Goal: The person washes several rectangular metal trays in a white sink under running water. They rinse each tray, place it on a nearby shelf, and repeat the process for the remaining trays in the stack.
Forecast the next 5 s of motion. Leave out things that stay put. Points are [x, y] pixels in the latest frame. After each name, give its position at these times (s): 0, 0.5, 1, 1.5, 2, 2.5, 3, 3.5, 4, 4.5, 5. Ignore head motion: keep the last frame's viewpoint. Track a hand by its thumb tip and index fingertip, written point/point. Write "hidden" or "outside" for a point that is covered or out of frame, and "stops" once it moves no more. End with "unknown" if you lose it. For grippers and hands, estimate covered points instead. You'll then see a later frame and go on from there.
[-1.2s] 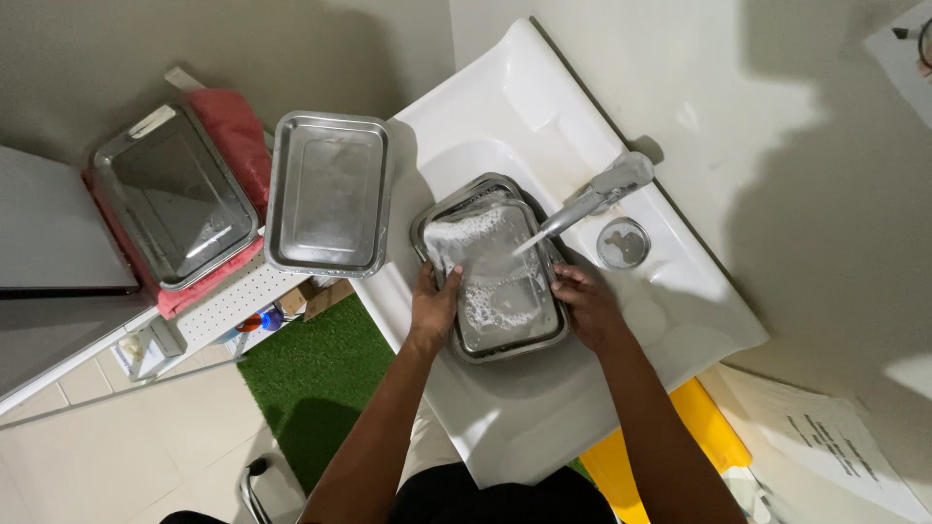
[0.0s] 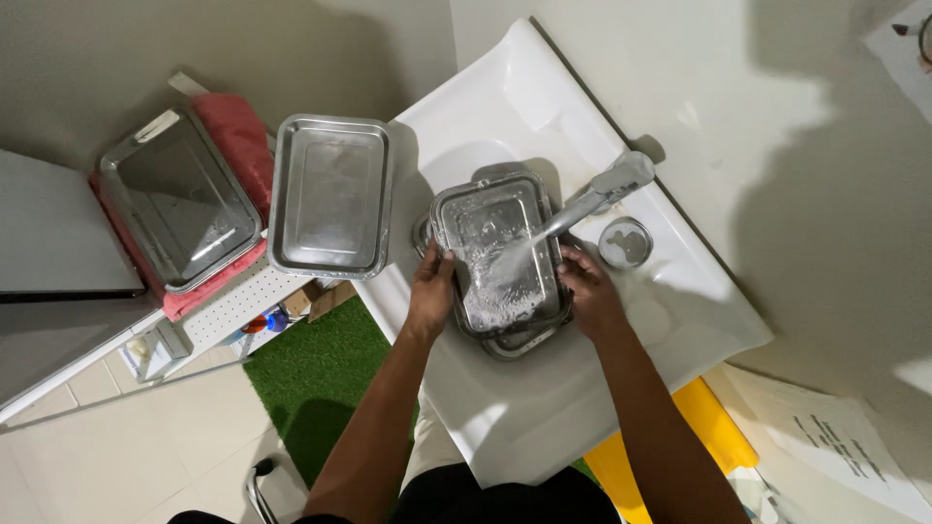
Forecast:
rectangular metal tray: [498, 258] [512, 259] [507, 261] [489, 252] [482, 255] [497, 265] [516, 266] [496, 279] [456, 257] [428, 222] [423, 213]
left hand: [451, 256]/[438, 237] [462, 265]/[448, 237] [457, 268]/[439, 244] [447, 266]/[428, 233] [449, 263]/[427, 230] [442, 267]/[434, 242] [460, 272]/[454, 252] [454, 289]/[442, 263] [411, 293]/[401, 267] [377, 273]/[363, 244] [371, 266]/[356, 236]
right hand: [561, 274]/[556, 255] [574, 267]/[570, 250] [572, 262]/[563, 247] [553, 259]/[548, 242] [544, 263]/[537, 250] [561, 271]/[557, 258] [578, 275]/[574, 261] [558, 282]/[552, 269] [529, 266]/[525, 240] [531, 239]/[519, 205] [530, 234]/[521, 196]

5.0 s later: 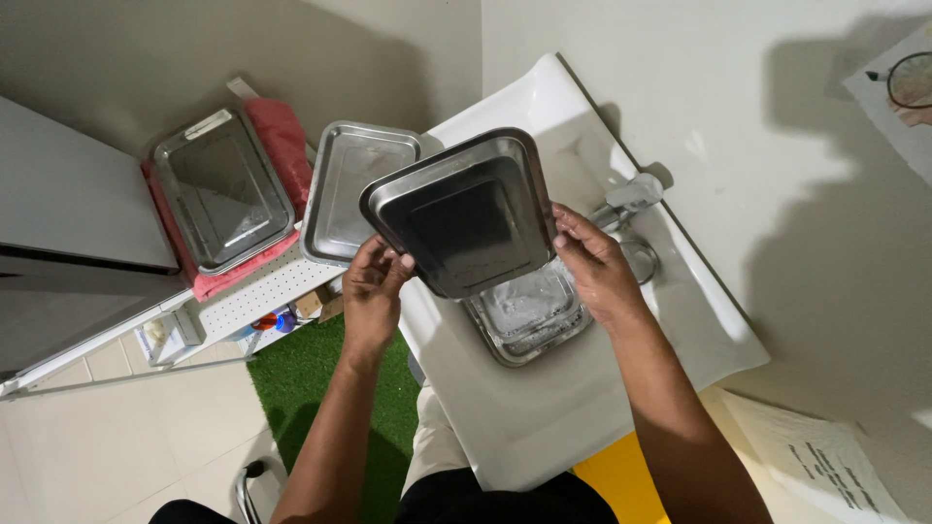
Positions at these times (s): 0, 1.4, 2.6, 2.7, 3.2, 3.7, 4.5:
rectangular metal tray: [462, 215] [448, 269] [534, 293] [529, 295] [504, 314] [469, 309] [401, 226]
left hand: [410, 259]/[399, 232] [374, 292]/[384, 277] [486, 298]/[481, 278] [482, 297]/[477, 277] [456, 307]/[452, 289] [443, 305]/[429, 274] [342, 234]/[335, 204]
right hand: [555, 240]/[548, 207] [512, 308]/[496, 289] [576, 321]/[586, 288] [574, 319]/[582, 291] [561, 329]/[563, 309] [514, 345]/[509, 319] [452, 272]/[464, 239]

